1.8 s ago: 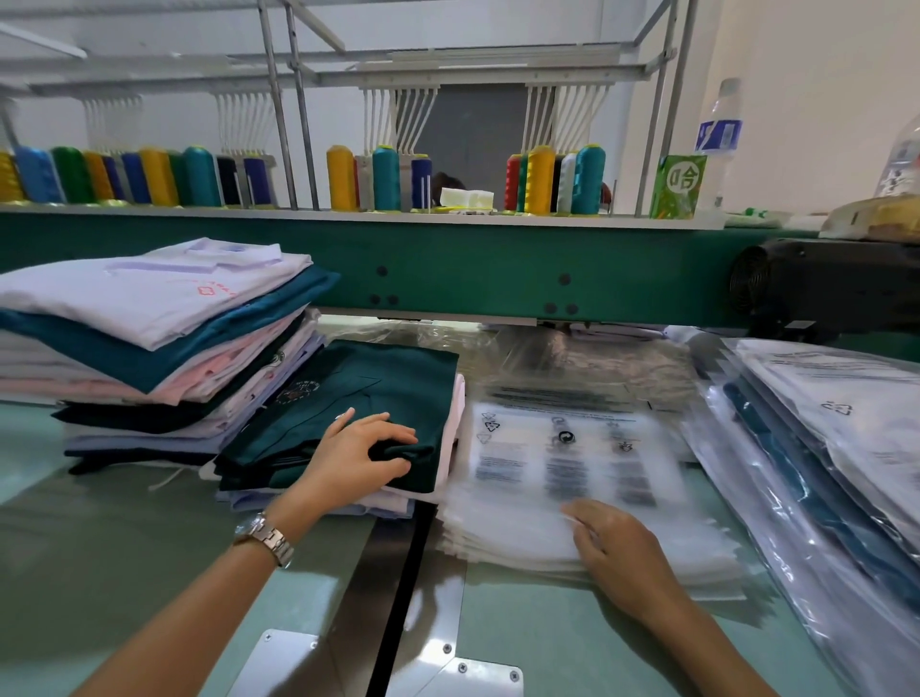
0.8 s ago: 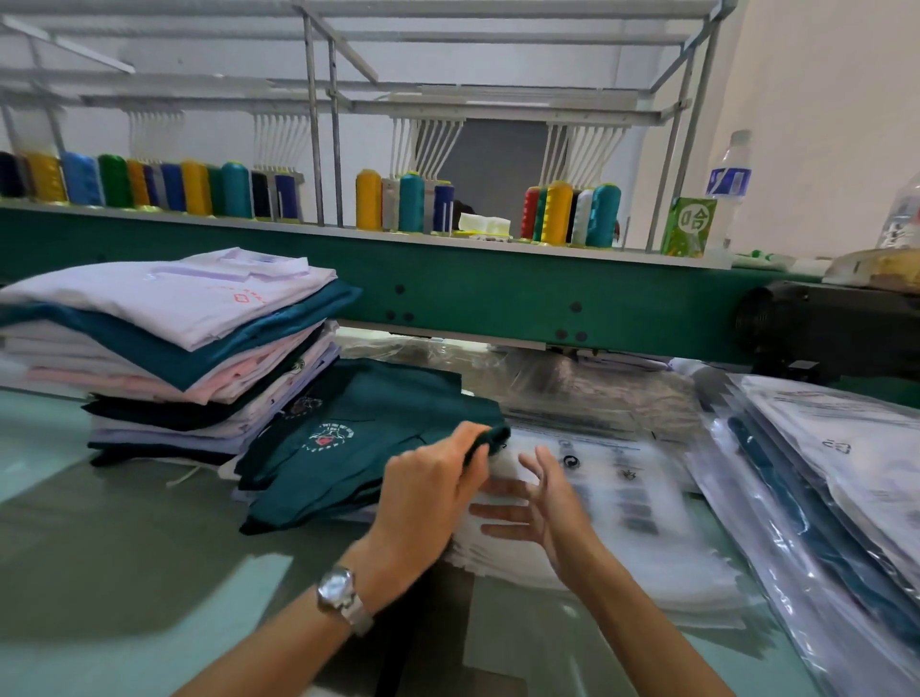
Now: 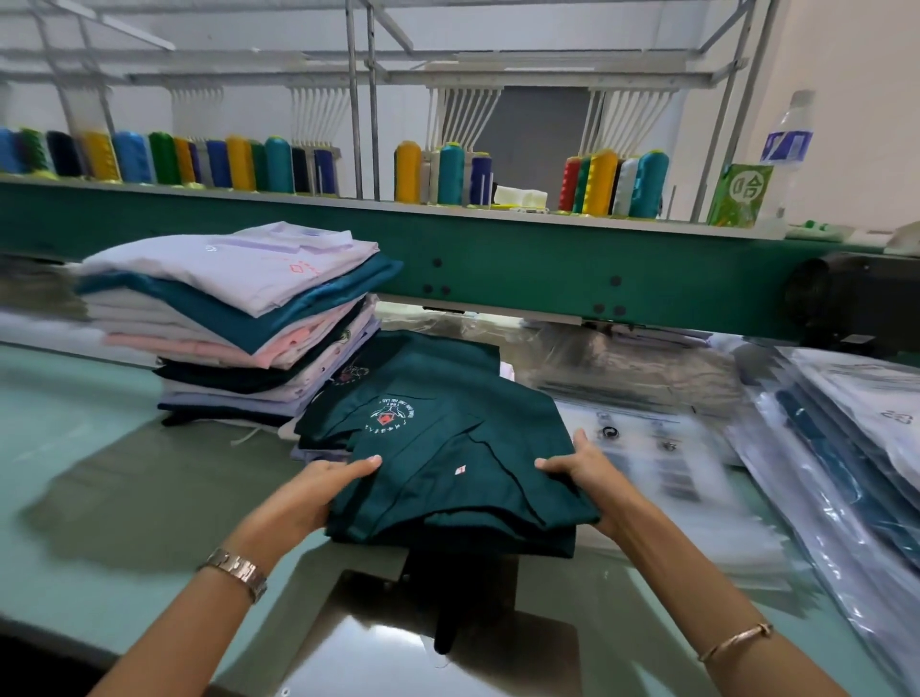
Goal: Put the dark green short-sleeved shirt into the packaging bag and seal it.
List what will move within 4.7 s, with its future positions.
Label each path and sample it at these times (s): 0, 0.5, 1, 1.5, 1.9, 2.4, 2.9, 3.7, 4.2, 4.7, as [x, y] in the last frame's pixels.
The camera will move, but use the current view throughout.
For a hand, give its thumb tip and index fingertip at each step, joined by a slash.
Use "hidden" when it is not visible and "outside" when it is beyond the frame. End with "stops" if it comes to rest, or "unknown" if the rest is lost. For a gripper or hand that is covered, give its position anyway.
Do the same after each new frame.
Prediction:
dark green short-sleeved shirt: [457, 467] [528, 494] [681, 530] [808, 568] [815, 592] [774, 630] [810, 628] [708, 539] [665, 495] [634, 463]
clear plastic packaging bag: [654, 481] [654, 481] [654, 481] [654, 481] [662, 475] [678, 441] [682, 448] [700, 426] [661, 417] [648, 427]
left hand: [389, 463]/[382, 477] [499, 449]/[506, 422] [661, 498]/[677, 458] [612, 493]/[609, 474] [572, 473]/[573, 460] [560, 479]/[564, 463] [538, 452]/[611, 412] [612, 465]/[699, 415] [617, 463]/[706, 426] [553, 496]/[651, 454]
right hand: [535, 468]/[547, 438] [570, 457]/[542, 431] [626, 427]/[646, 467] [797, 484]/[833, 510] [800, 511]/[809, 541] [777, 587]/[802, 616] [804, 577]/[841, 605] [692, 456]/[689, 464] unknown

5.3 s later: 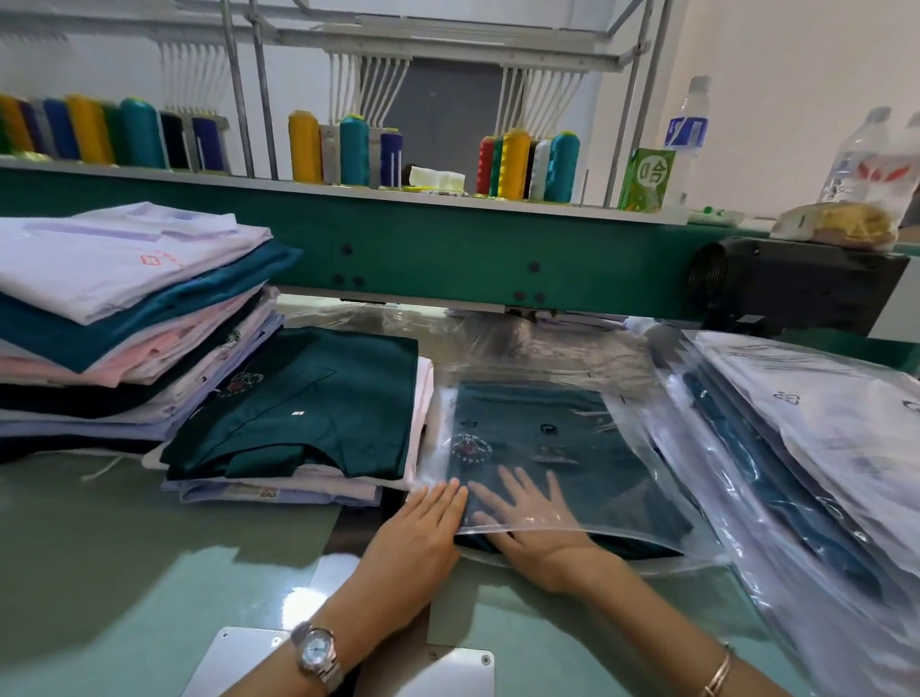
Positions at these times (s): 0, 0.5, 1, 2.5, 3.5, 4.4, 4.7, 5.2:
dark green short-sleeved shirt: [561, 460] [549, 443] [542, 430] [536, 437] [546, 444] stops
clear plastic packaging bag: [563, 467] [556, 458] [549, 443] [533, 467] [534, 459] [542, 463] stops
left hand: [445, 566]/[460, 518] [410, 573]/[450, 508] [424, 509]/[485, 457] [473, 390]/[449, 380] [485, 472]/[459, 455] [696, 544]/[683, 534] [690, 537]/[683, 542] [565, 525]/[553, 544]
right hand: [476, 513]/[472, 476] [483, 480]/[475, 459] [475, 497]/[482, 456] [586, 395]/[605, 404] [594, 473]/[610, 452] [696, 508]/[687, 490] [685, 507]/[675, 490] [694, 518]/[682, 504]

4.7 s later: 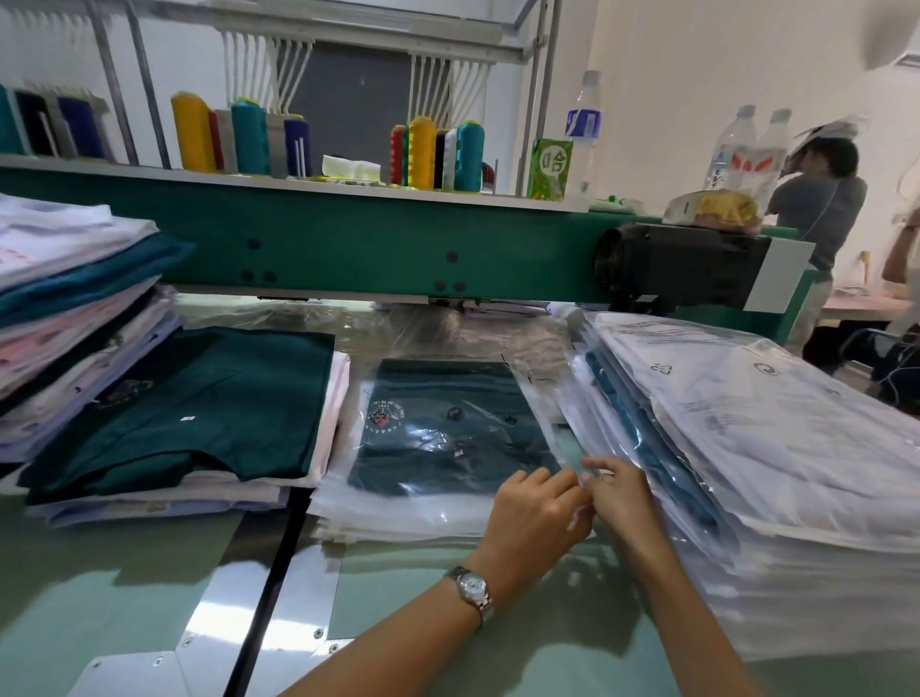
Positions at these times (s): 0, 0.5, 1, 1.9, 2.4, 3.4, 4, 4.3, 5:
dark green short-sleeved shirt: [450, 428] [450, 428] [450, 428] [453, 431] [455, 432] [513, 322] [798, 362] [777, 393] [724, 390]
clear plastic packaging bag: [450, 446] [454, 446] [457, 445] [455, 450] [457, 453] [511, 345] [795, 388] [781, 418] [730, 406]
left hand: [583, 503]/[577, 508] [469, 505]/[458, 524] [339, 496]/[331, 510] [345, 443]/[349, 438] [350, 434]/[357, 423] [422, 246]/[424, 261] [704, 280]/[696, 307] [679, 344]/[679, 368] [645, 385]/[625, 389]
right hand: [585, 476]/[577, 461] [593, 485]/[584, 473] [596, 488]/[584, 481] [539, 451]/[543, 458] [542, 443]/[532, 432] [600, 260]/[577, 241] outside/[910, 301] outside/[914, 353] [848, 375]/[858, 379]

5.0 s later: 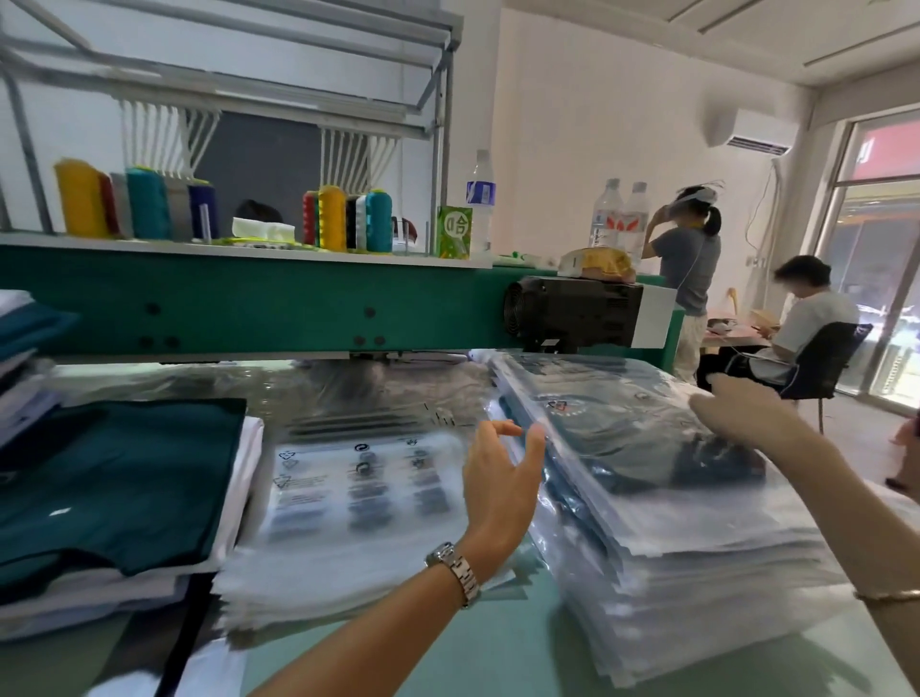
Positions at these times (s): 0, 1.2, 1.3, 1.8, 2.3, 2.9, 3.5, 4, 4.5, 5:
left hand: [538, 426]/[523, 431] [243, 574]/[260, 548] [242, 574]/[254, 560] [236, 576]/[244, 568] [267, 555]/[252, 566] [237, 545]/[236, 561] [200, 535]/[206, 546] [194, 542]/[209, 548] [200, 538]/[215, 546] [203, 543]/[214, 551]
right hand: [698, 401]/[707, 404] [322, 561]/[321, 550] [324, 562]/[322, 560] [328, 575]/[326, 567] [282, 572]/[275, 544] [355, 553]/[360, 559] [501, 532]/[494, 534] [440, 540]/[447, 515] [346, 538]/[346, 545] [373, 556]/[362, 541]

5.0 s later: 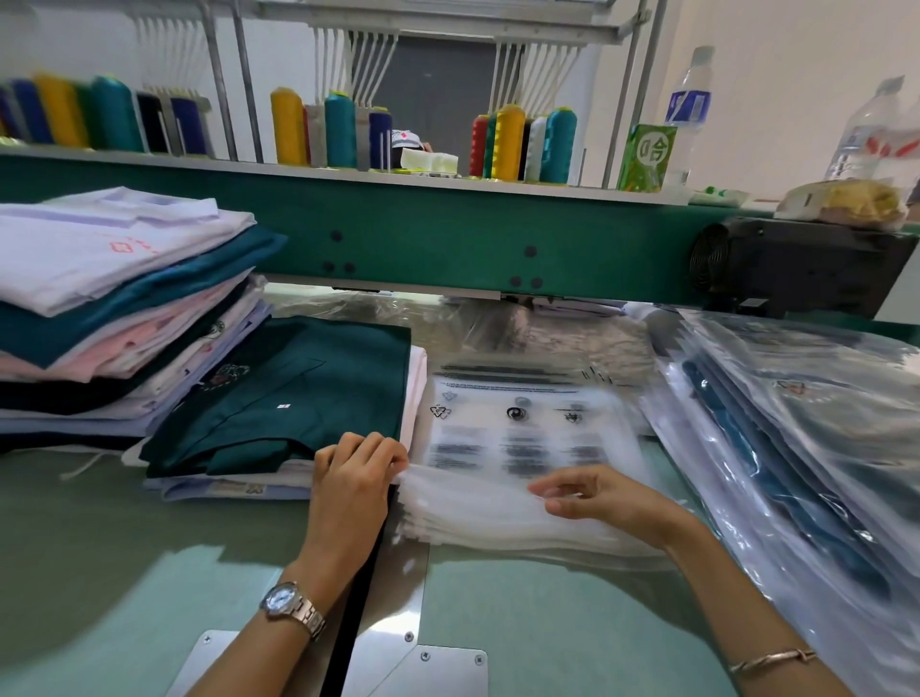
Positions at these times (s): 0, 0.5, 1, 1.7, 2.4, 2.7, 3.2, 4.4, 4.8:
dark green short-sleeved shirt: [292, 397] [292, 397] [292, 397] [292, 397] [292, 397] [292, 397] [292, 397] [330, 454] [354, 457]
clear plastic packaging bag: [525, 453] [526, 454] [526, 453] [527, 453] [541, 447] [550, 479] stops
left hand: [394, 457]/[401, 465] [395, 459]/[400, 467] [394, 460]/[401, 467] [480, 517]/[507, 502] [531, 548]/[531, 496] [486, 510]/[499, 505] [368, 466]/[375, 442] [442, 500]/[435, 474] [235, 459]/[234, 470]
right hand: [545, 505]/[530, 487] [549, 510]/[538, 497] [527, 516]/[526, 514] [532, 494]/[539, 499] [558, 439]/[565, 443] [544, 485]/[542, 439] [542, 497]/[535, 481] [428, 434]/[467, 387] [433, 476]/[414, 448]

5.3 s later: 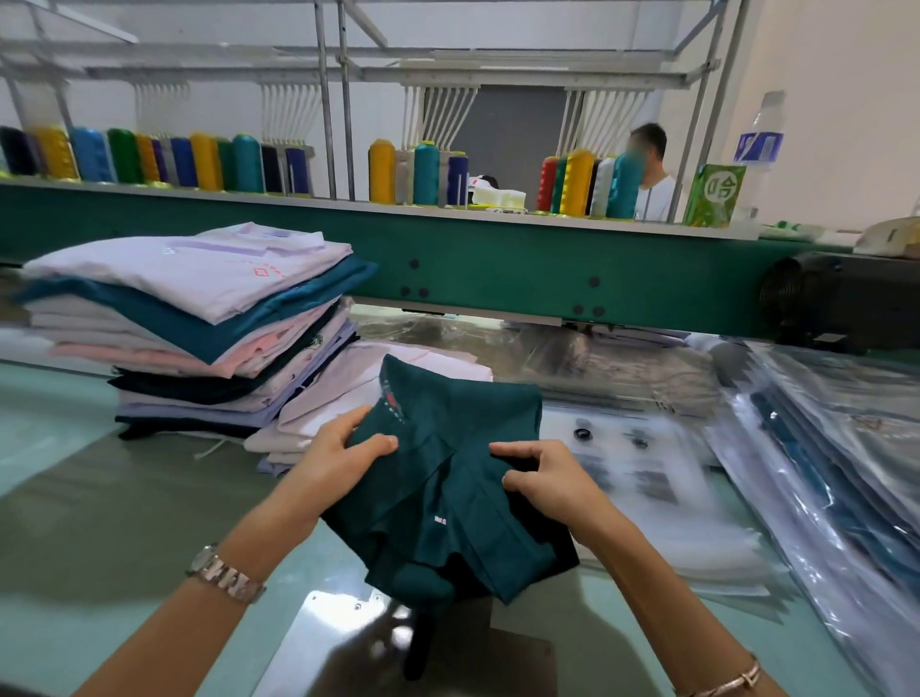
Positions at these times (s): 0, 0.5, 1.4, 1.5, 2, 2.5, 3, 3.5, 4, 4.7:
dark green short-sleeved shirt: [453, 481] [556, 522] [747, 559] [750, 567] [738, 603] [764, 619] [786, 616] [726, 572] [652, 490] [606, 460]
clear plastic packaging bag: [632, 481] [632, 481] [632, 481] [632, 481] [669, 444] [668, 445] [648, 448] [635, 462] [649, 444] [642, 453]
left hand: [395, 440]/[403, 423] [555, 481]/[574, 442] [547, 508]/[548, 478] [541, 495]/[539, 477] [514, 484]/[528, 475] [528, 479]/[536, 439] [535, 469]/[569, 401] [557, 464]/[629, 404] [582, 464]/[665, 409] [551, 471]/[636, 435]
right hand: [507, 478]/[489, 445] [525, 419]/[562, 475] [708, 481]/[751, 507] [707, 488]/[751, 512] [735, 573]/[803, 603] [759, 599]/[830, 626] [734, 555]/[803, 577] [662, 482]/[706, 502] [640, 438]/[647, 420] [627, 405]/[633, 420]

